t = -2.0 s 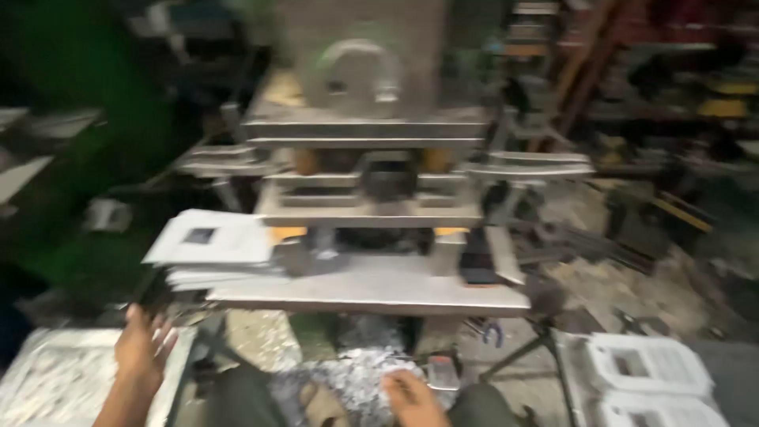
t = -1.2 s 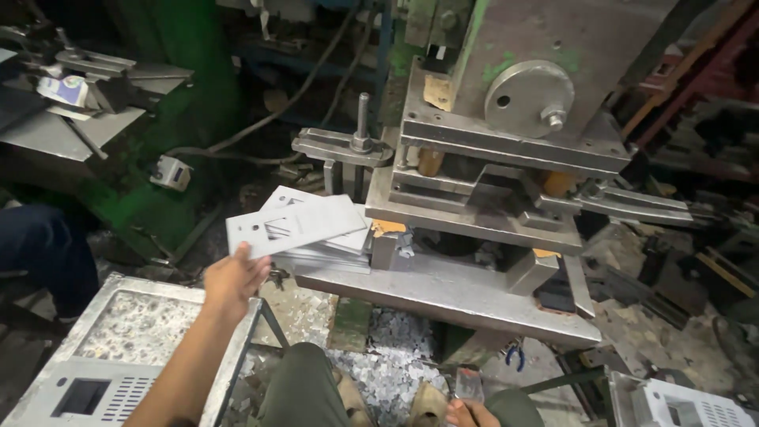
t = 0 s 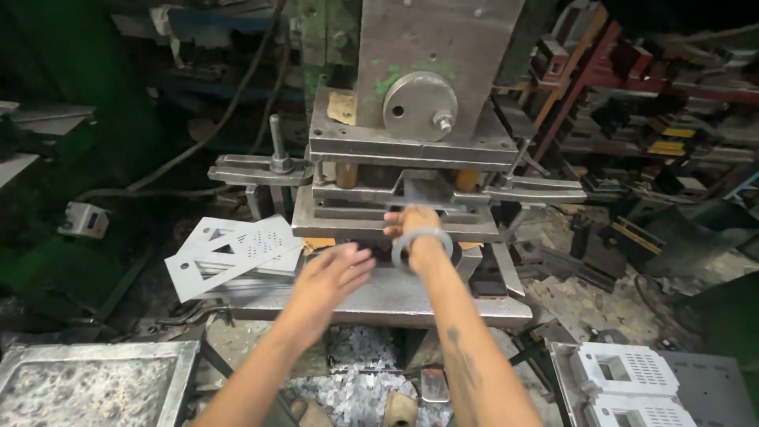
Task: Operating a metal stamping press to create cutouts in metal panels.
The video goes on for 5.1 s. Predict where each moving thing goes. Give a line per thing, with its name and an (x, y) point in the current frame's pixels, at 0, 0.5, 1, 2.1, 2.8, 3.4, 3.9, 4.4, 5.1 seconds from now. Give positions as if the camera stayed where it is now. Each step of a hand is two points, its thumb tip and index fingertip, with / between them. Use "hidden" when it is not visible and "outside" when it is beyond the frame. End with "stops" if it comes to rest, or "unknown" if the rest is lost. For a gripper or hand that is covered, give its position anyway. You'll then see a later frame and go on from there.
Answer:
perforated white metal panel: (421, 199) hidden hidden hidden (381, 256) (378, 281) stops
perforated white metal panel: (234, 257) (234, 257) (234, 257) (234, 257) (234, 257) (234, 257) (234, 257) (234, 257) (211, 252)
left hand: (342, 246)/(354, 246) (251, 305)/(223, 259) (247, 302)/(225, 256) (218, 295)/(223, 254) (284, 366)/(270, 319) (458, 377)/(471, 360) (455, 382)/(481, 382) (240, 335)/(275, 340) (168, 316)/(176, 314)
right hand: (409, 207)/(401, 208) (404, 192)/(400, 193) (394, 197)/(391, 198) (391, 225)/(385, 228) (404, 278)/(399, 280) (398, 242)/(385, 258) (349, 278)/(355, 277) (364, 289)/(366, 297) (387, 298)/(379, 310)

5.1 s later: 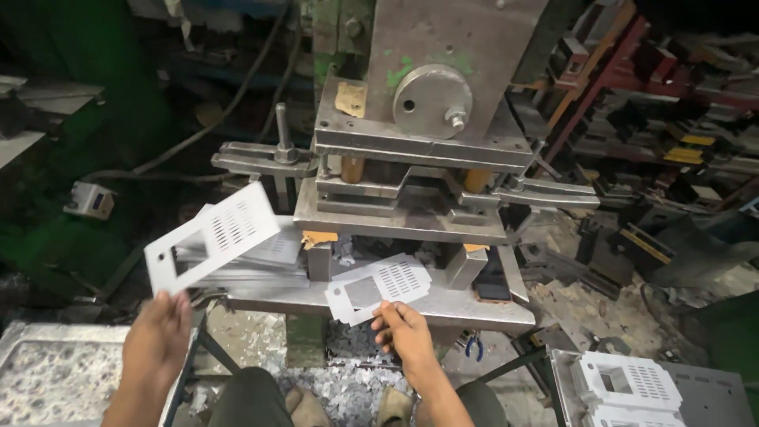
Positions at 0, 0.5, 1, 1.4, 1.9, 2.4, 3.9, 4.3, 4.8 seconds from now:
perforated white metal panel: (212, 238) (395, 231) (407, 213) (414, 190) (415, 190) (416, 193) (376, 290) stops
perforated white metal panel: hidden (234, 237) (234, 237) (234, 237) (234, 237) (234, 237) (196, 237) (218, 242) (213, 247)
left hand: (167, 296)/(175, 294) (333, 248)/(342, 251) (315, 241)/(327, 247) (271, 279)/(246, 239) (272, 290)/(248, 241) (270, 291)/(248, 239) (202, 267)/(202, 254) (200, 283)/(215, 262) (204, 280)/(206, 261)
right hand: (385, 305)/(376, 316) (403, 264)/(392, 266) (417, 221)/(414, 224) (415, 202)/(412, 193) (413, 203)/(410, 195) (411, 201)/(407, 197) (397, 328)/(391, 340) (395, 331)/(388, 343) (385, 320)/(397, 329)

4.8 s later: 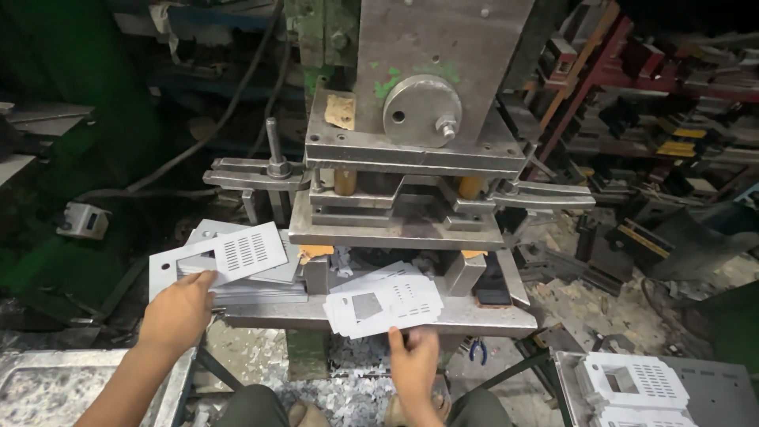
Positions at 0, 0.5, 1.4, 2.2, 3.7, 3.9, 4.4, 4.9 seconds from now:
perforated white metal panel: hidden (370, 311) (393, 294) (379, 282) (387, 305) (383, 296) (388, 298) (388, 304)
perforated white metal panel: (384, 304) (377, 319) (393, 291) (379, 278) (386, 301) (383, 292) (388, 294) (388, 300)
left hand: (210, 295)/(212, 276) (216, 294)/(212, 278) (218, 299)/(214, 276) (223, 301)/(212, 280) (231, 305)/(211, 281) (230, 306)/(210, 281) (228, 304)/(207, 282) (164, 281)/(158, 285)
right hand: (391, 330)/(404, 339) (378, 330)/(373, 329) (384, 291)/(383, 296) (378, 275)/(376, 279) (379, 312)/(377, 311) (373, 300)/(372, 304) (384, 304)/(381, 307) (387, 319)/(375, 335)

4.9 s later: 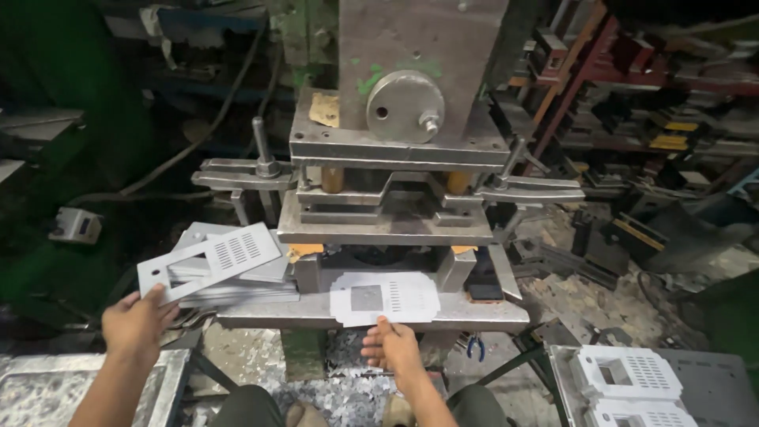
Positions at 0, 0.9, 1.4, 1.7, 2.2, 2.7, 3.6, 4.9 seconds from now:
perforated white metal panel: (209, 263) (292, 262) (406, 201) (404, 198) (408, 198) (407, 198) (387, 280) (382, 295)
perforated white metal panel: hidden (210, 268) (210, 268) (210, 268) (210, 268) (215, 265) (173, 284) (182, 272)
left hand: (160, 284)/(154, 289) (206, 280)/(216, 278) (320, 245)/(337, 245) (245, 340)/(260, 333) (135, 338)/(163, 339) (154, 311)/(165, 312) (93, 339)/(108, 340) (94, 331)/(111, 328)
right hand: (384, 317)/(372, 333) (371, 330)/(360, 329) (408, 209)/(402, 206) (407, 208)/(401, 201) (406, 208)/(401, 206) (406, 208)/(403, 208) (416, 304)/(413, 313) (392, 352)/(381, 364)

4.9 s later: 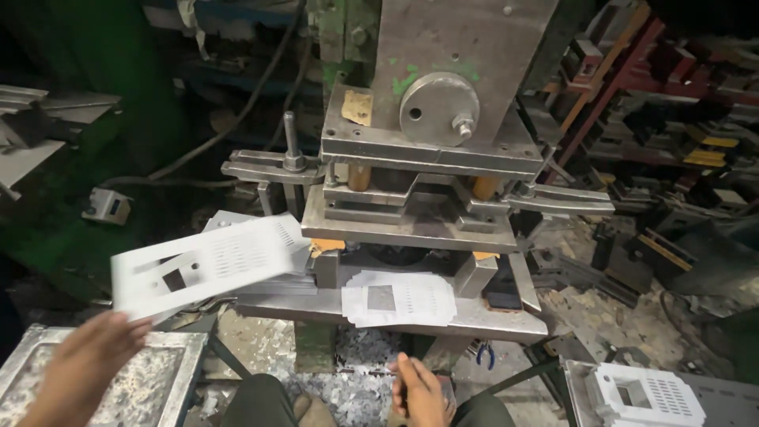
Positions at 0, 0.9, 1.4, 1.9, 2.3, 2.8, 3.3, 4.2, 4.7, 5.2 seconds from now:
perforated white metal panel: (204, 266) (406, 236) (432, 204) (431, 202) (430, 204) (420, 234) (408, 268) (398, 304) stops
perforated white metal panel: (208, 278) (201, 280) (201, 280) (201, 280) (200, 279) (141, 322) (241, 278) (421, 199) (431, 201) (429, 206)
left hand: (117, 317)/(132, 315) (339, 250)/(352, 254) (344, 321)/(357, 325) (133, 366)/(161, 361) (151, 312)/(156, 319) (50, 341)/(57, 344) unknown
right hand: (404, 357)/(392, 369) (422, 261)/(410, 270) (426, 212)/(419, 208) (427, 209)/(422, 207) (424, 211)/(421, 210) (426, 210)/(420, 207) (428, 295)/(425, 299) (421, 206)/(411, 203) (433, 212)/(429, 206) (422, 217)/(416, 214)

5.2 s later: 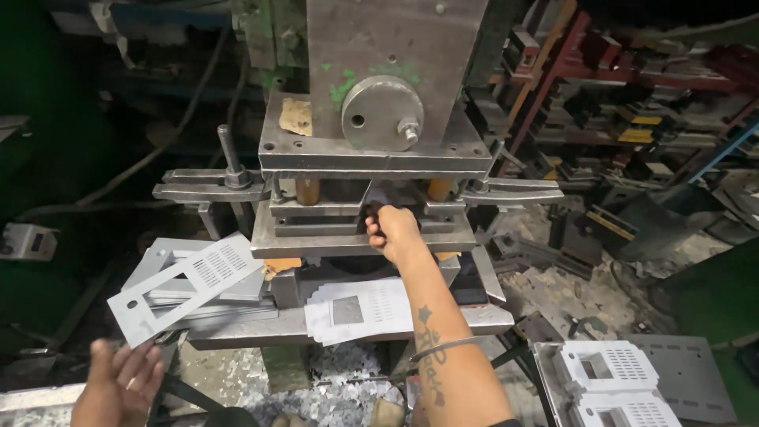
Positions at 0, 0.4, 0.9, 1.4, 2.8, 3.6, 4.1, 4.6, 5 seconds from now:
perforated white metal panel: (384, 204) (382, 223) (379, 251) (366, 305) (366, 305) (366, 305) hidden hidden hidden
perforated white metal panel: (186, 287) (190, 287) (152, 298) (341, 251) (377, 201) (377, 200) (376, 282) (357, 304) (357, 304)
perforated white metal panel: hidden hidden (207, 263) (207, 263) (207, 263) (193, 275) (109, 302) (297, 239) (373, 232)
left hand: (94, 351)/(135, 351) (114, 347)/(128, 347) (92, 367)/(98, 364) (261, 282)/(272, 280) (114, 280)/(105, 277) (133, 324)/(141, 321) (9, 374)/(30, 370) (209, 253)/(229, 255) (300, 260)/(316, 268)
right hand: (379, 215)/(373, 213) (382, 216)/(374, 214) (399, 278)/(395, 284) (378, 302)/(368, 306) (382, 208)/(377, 208) (383, 205)/(377, 202) (404, 311)/(398, 318) (366, 303)/(357, 310) (391, 269)/(381, 272)

